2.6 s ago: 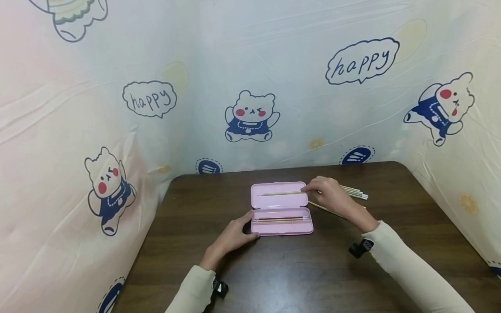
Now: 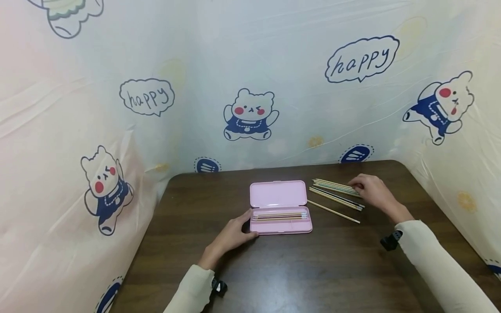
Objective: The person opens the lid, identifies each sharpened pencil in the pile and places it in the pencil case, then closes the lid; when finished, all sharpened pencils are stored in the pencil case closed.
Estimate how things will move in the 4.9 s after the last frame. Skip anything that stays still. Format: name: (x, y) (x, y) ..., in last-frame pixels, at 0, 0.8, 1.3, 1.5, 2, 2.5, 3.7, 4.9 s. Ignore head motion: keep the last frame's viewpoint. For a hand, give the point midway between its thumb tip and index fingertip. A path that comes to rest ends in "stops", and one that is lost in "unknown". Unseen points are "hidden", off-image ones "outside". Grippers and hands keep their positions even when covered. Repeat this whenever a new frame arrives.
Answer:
blue-green sharpened pencil: (337, 187) (337, 187) (337, 188) (337, 188) (337, 188) (336, 183) (304, 180) (282, 207)
right hand: (345, 187) (350, 194) (349, 195) (347, 196) (348, 193) (349, 188) (319, 181) (289, 205)

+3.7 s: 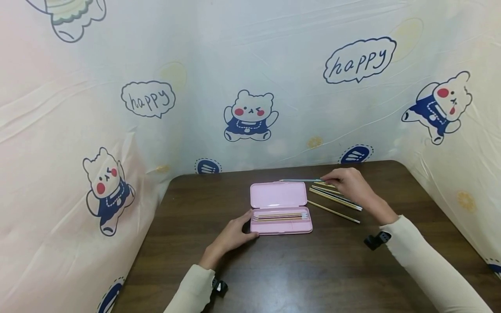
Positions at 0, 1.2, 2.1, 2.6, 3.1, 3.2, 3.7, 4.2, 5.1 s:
blue-green sharpened pencil: (304, 180) (282, 208) (279, 213) stops
right hand: (318, 181) (289, 206) (286, 211) (290, 208) (322, 181) (329, 179) (343, 180) (346, 185) (346, 187)

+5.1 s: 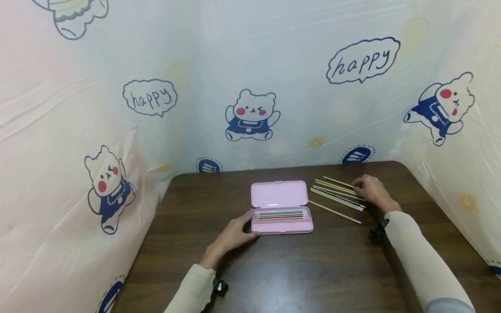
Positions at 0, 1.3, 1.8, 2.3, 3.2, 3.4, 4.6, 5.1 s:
pale yellow sharpened pencil: (343, 183) (313, 170) (292, 179) (283, 195) (280, 212) stops
right hand: (348, 187) (322, 172) (303, 179) (290, 194) (286, 209) (285, 210) (337, 179) (345, 187)

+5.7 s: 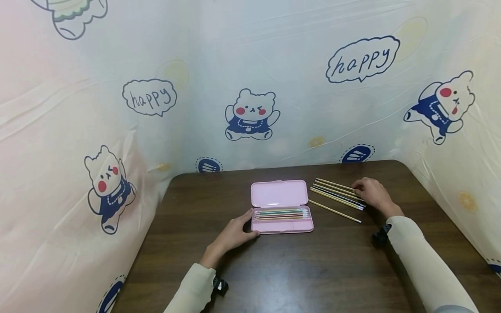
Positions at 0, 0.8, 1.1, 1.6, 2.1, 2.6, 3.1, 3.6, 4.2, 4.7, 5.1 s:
tan sharpened pencil: (339, 184) (339, 183) (335, 177) (325, 174) (306, 176) (289, 188) (283, 204) (279, 211) stops
right hand: (347, 190) (347, 185) (346, 181) (337, 176) (320, 177) (303, 187) (293, 201) (288, 211) (288, 211) (284, 189) (277, 183)

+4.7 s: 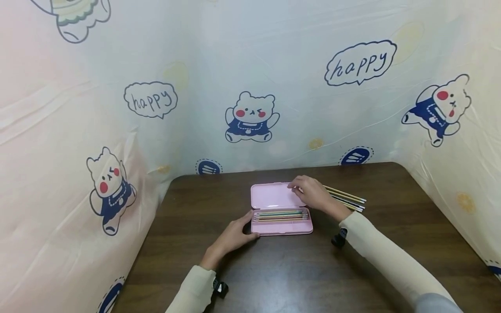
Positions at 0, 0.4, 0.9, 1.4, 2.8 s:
pink pencil case lid: (279, 196) (279, 195) (278, 194) (277, 203) (281, 218)
right hand: (284, 190) (276, 185) (274, 185) (273, 198) (267, 232)

